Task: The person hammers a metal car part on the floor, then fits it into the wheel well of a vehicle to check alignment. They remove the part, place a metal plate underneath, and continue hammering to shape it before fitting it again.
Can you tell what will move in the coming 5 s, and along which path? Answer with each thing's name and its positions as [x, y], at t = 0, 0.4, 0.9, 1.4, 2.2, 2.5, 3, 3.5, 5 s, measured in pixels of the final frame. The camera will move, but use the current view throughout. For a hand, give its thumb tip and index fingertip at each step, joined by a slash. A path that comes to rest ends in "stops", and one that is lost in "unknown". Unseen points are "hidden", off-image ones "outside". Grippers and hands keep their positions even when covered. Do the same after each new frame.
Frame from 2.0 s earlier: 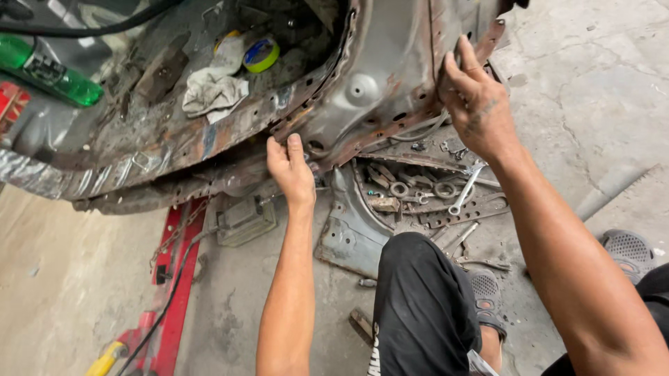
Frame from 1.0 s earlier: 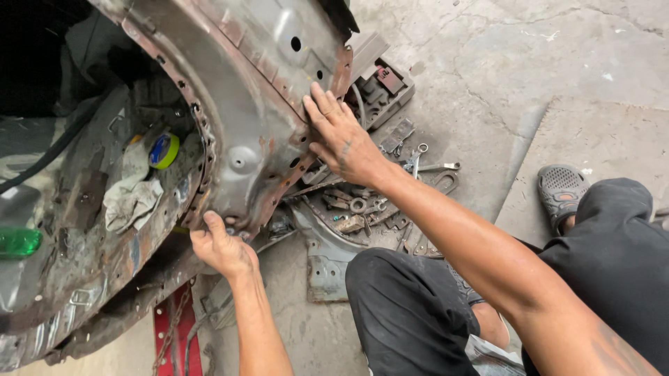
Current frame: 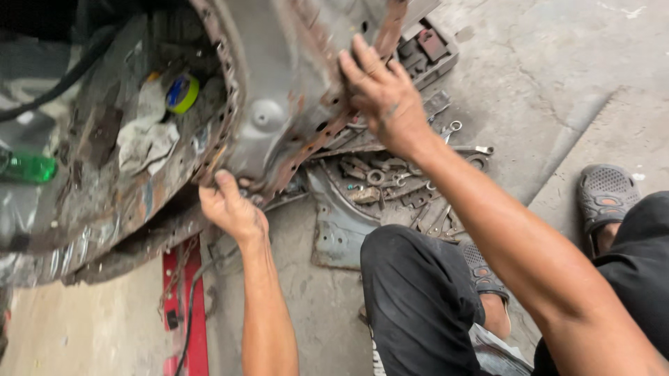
gray sheet-metal car panel: [293, 73] [301, 53] [307, 42] [305, 46] [305, 57] [303, 44] [305, 45] [312, 61] [315, 60]
left hand: [223, 173]/[218, 165] [237, 170]/[244, 172] [234, 168]/[239, 155] [240, 165]/[256, 170] [240, 171]/[251, 178] [239, 172]/[250, 181] [240, 170]/[251, 185] [252, 171]/[255, 183] [245, 170]/[249, 193]
right hand: [359, 100]/[343, 54] [352, 96]/[347, 42] [361, 88]/[361, 35] [369, 82]/[364, 34] [374, 71]/[368, 30] [371, 74]/[362, 23] [372, 73]/[367, 24] [374, 70]/[368, 26] [367, 82]/[366, 28]

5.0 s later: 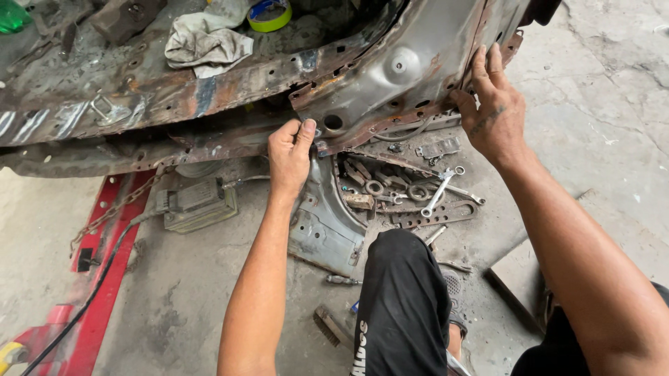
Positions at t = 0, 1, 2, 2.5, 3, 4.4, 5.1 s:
gray sheet-metal car panel: [434, 52] [437, 31] [470, 37] [615, 55] outside [506, 302] [515, 297]
dark ball-peen hammer: hidden hidden hidden hidden hidden [641, 356] [649, 346]
left hand: [311, 120]/[298, 146] [321, 112]/[324, 112] [348, 128]/[348, 122] [531, 230]/[533, 204] [627, 255]/[655, 231] [496, 258]/[470, 259] [505, 258]/[483, 263]
right hand: [454, 96]/[482, 49] [455, 94]/[481, 45] [431, 115]/[488, 58] [549, 159]/[572, 116] outside outside outside

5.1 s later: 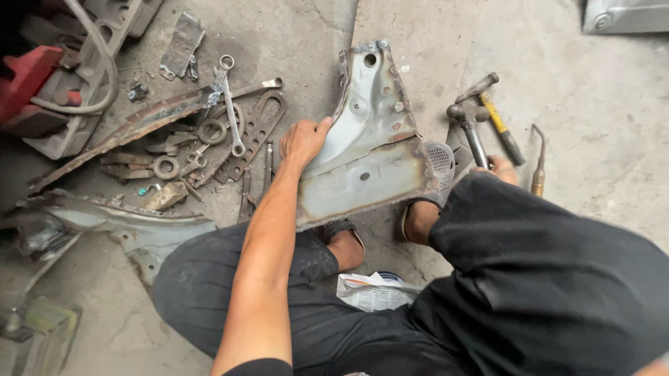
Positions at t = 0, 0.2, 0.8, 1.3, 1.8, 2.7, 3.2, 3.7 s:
gray sheet-metal car panel: [364, 146] [364, 151] [350, 179] [360, 173] [357, 181] [344, 184] stops
dark ball-peen hammer: [469, 127] [475, 141] [466, 118] stops
yellow-handled hammer: [494, 115] [494, 115] [498, 117] [522, 98] [402, 84] [380, 92] [393, 88] [427, 91]
left hand: [330, 119]/[319, 135] [329, 123]/[316, 137] [321, 149]/[310, 161] [323, 142]/[313, 160] [325, 146]/[310, 164] [314, 146]/[300, 165] stops
right hand: [471, 166]/[478, 159] [487, 161]/[496, 154] [496, 161]/[499, 152] [528, 133]/[531, 131] [425, 122]/[425, 99] [412, 126]/[403, 102] [416, 119]/[409, 96] [424, 125]/[415, 103]

